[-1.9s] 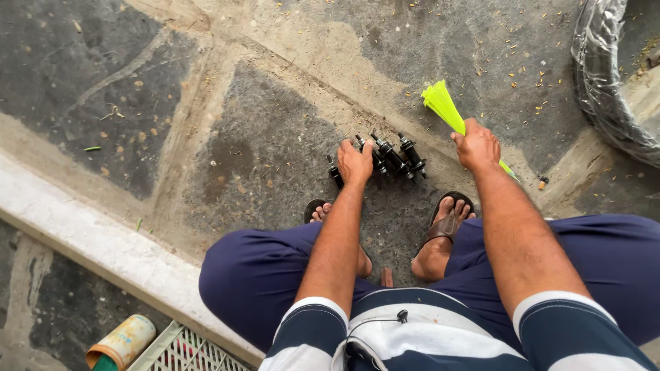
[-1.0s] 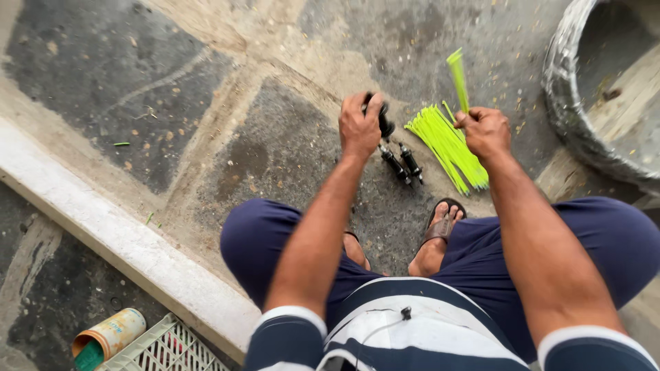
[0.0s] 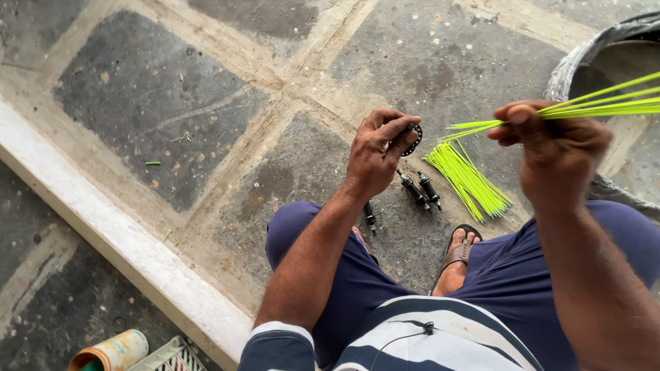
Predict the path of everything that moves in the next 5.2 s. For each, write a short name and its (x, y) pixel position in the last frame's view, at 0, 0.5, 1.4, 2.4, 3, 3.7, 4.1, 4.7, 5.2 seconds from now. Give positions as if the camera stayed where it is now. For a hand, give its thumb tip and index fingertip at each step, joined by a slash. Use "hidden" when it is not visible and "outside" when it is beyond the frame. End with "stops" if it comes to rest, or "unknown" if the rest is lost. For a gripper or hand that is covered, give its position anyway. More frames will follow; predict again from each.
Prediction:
small bunch of neon yellow spokes: (552, 113) (553, 100) (433, 99) (453, 152) (430, 155) (450, 161) (454, 159) (451, 161) (446, 162)
left hand: (416, 136)/(419, 121) (418, 136)/(421, 121) (422, 137)/(425, 125) (406, 123)/(412, 111) (417, 136)/(424, 124) (412, 137)/(417, 122) stops
right hand: (522, 110)/(510, 112) (534, 99)/(520, 102) (434, 113)/(441, 116) (437, 158)/(433, 155) (414, 163)/(412, 165) (437, 161)/(431, 161) (444, 163)/(438, 162) (437, 164)/(432, 164) (432, 166)/(429, 165)

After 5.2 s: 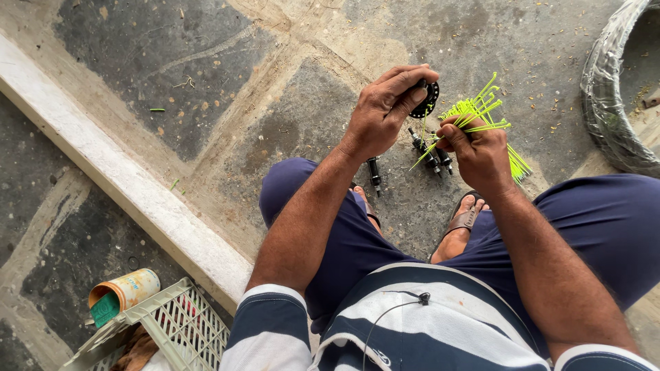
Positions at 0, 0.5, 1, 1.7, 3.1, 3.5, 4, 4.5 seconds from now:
small bunch of neon yellow spokes: (462, 122) (461, 122) (506, 109) (531, 81) (528, 77) (520, 74) (529, 66) (533, 58)
right hand: (446, 126)/(442, 125) (447, 126)/(444, 125) (490, 105)/(481, 107) (509, 79)/(497, 82) (512, 71)/(500, 70) (501, 68)/(490, 68) (502, 61)/(486, 66) (509, 53)/(494, 61)

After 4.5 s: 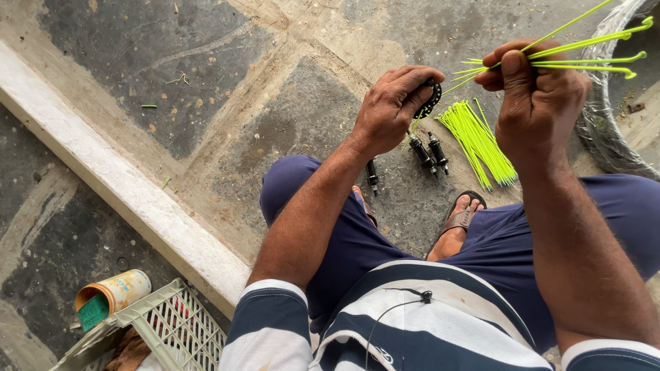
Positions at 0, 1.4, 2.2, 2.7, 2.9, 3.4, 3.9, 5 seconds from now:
small bunch of neon yellow spokes: (536, 59) (526, 54) (539, 42) (522, 41) (492, 49) (569, 60) (546, 85) (546, 72)
left hand: (432, 90)/(440, 78) (423, 86)/(435, 77) (416, 90)/(429, 80) (418, 91)/(431, 80) (419, 91)/(432, 80) (431, 95)/(439, 77) (437, 93)/(432, 85) (434, 90)/(426, 87)
right hand: (513, 54)/(498, 61) (495, 53)/(479, 63) (506, 44)/(493, 54) (492, 41)/(478, 48) (466, 54)/(461, 60) (542, 65)/(519, 72) (547, 79)/(521, 90) (512, 70)/(500, 64)

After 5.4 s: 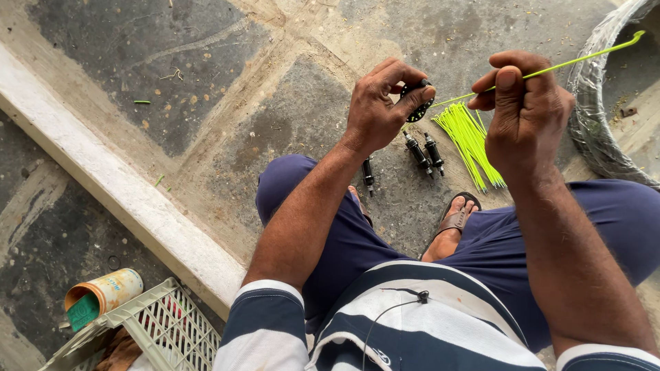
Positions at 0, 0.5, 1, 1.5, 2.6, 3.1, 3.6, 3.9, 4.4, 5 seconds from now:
black bicycle wheel hub: (417, 101) (416, 102) (416, 101) (409, 96) (412, 82) (415, 83) stops
small bunch of neon yellow spokes: (536, 73) (525, 79) (499, 84) hidden hidden hidden hidden hidden hidden hidden
small bunch of neon yellow spokes: hidden hidden hidden hidden (506, 68) (558, 45) (551, 42) (501, 54) (548, 37) (564, 31)
left hand: (434, 92)/(425, 88) (434, 92)/(423, 89) (433, 91)/(423, 87) (416, 92)/(412, 79) (422, 78)/(420, 65) (430, 72)/(427, 61) (435, 77)/(433, 65) (435, 77)/(434, 63) (434, 77)/(433, 63) (430, 72)/(433, 56)
right hand: (503, 72)/(491, 71) (489, 75)/(481, 76) (458, 87)/(459, 74) (477, 131)/(485, 128) (490, 82)/(486, 84) (538, 44)/(532, 48) (512, 47)/(506, 57) (486, 57)/(479, 66) (513, 41)/(497, 55) (541, 32)/(524, 28)

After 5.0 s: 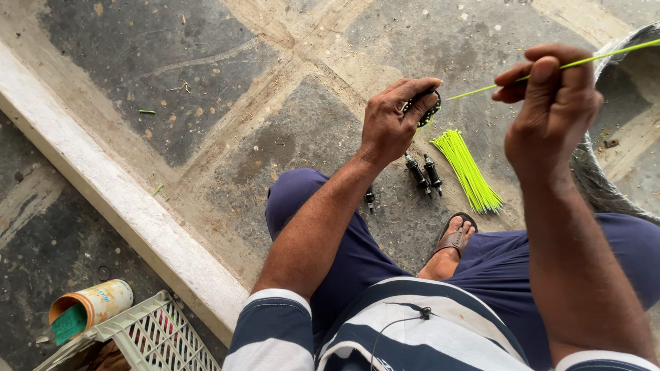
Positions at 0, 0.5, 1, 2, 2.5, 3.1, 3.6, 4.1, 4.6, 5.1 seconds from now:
black bicycle wheel hub: (424, 106) (426, 105) (429, 109) (426, 104) (423, 103) (420, 103) (419, 108) (424, 114) (429, 115) (431, 118)
small bunch of neon yellow spokes: (562, 67) (555, 57) (505, 54) hidden hidden hidden hidden hidden hidden hidden
small bunch of neon yellow spokes: hidden hidden hidden hidden (476, 152) (503, 115) (550, 125) (624, 141) (573, 93) (529, 84)
left hand: (436, 97)/(439, 82) (438, 98)/(439, 82) (439, 101)/(441, 86) (427, 102)/(431, 86) (425, 99)/(430, 84) (423, 92)/(429, 77) (423, 97)/(429, 81) (429, 102)/(435, 88) (434, 107)/(440, 93) (438, 108)/(443, 95)
right hand: (542, 66)/(526, 63) (544, 53)/(526, 53) (479, 51)/(472, 56) (469, 175)/(471, 171) (477, 161)/(479, 160) (493, 118)/(490, 113) unknown

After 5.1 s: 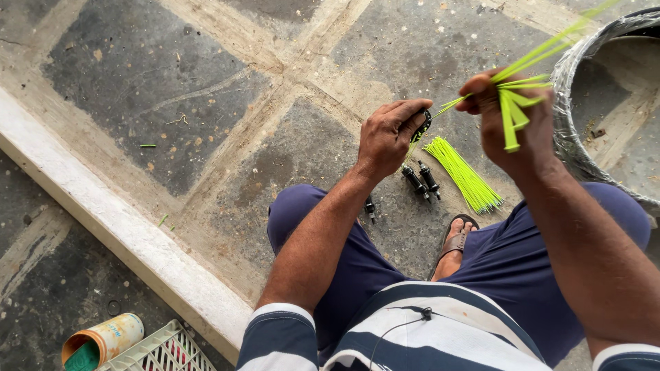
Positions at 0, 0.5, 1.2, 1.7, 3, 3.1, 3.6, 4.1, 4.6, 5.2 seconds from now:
black bicycle wheel hub: (420, 125) (420, 124) (416, 122) (416, 124) (415, 123) (416, 123) (414, 123) (412, 130) (414, 133) (411, 135)
small bunch of neon yellow spokes: (505, 85) (517, 75) (510, 84) (493, 84) (491, 80) (480, 85) (495, 91) (538, 86) (516, 90) (488, 90)
left hand: (425, 115)/(428, 103) (424, 115)/(430, 103) (417, 112)/(424, 103) (418, 113)/(425, 104) (415, 114)/(422, 105) (415, 114)/(423, 104) (415, 112)/(421, 103) (425, 122)/(419, 116) (430, 125)/(418, 123) (429, 126)/(416, 126)
right hand: (477, 81)/(465, 90) (489, 66)/(478, 78) (478, 75)/(471, 84) (466, 77)/(460, 88) (460, 75)/(453, 87) (447, 83)/(445, 92) (480, 89)/(473, 86) (516, 82)/(499, 93) (492, 85)/(483, 97) (461, 88)/(456, 100)

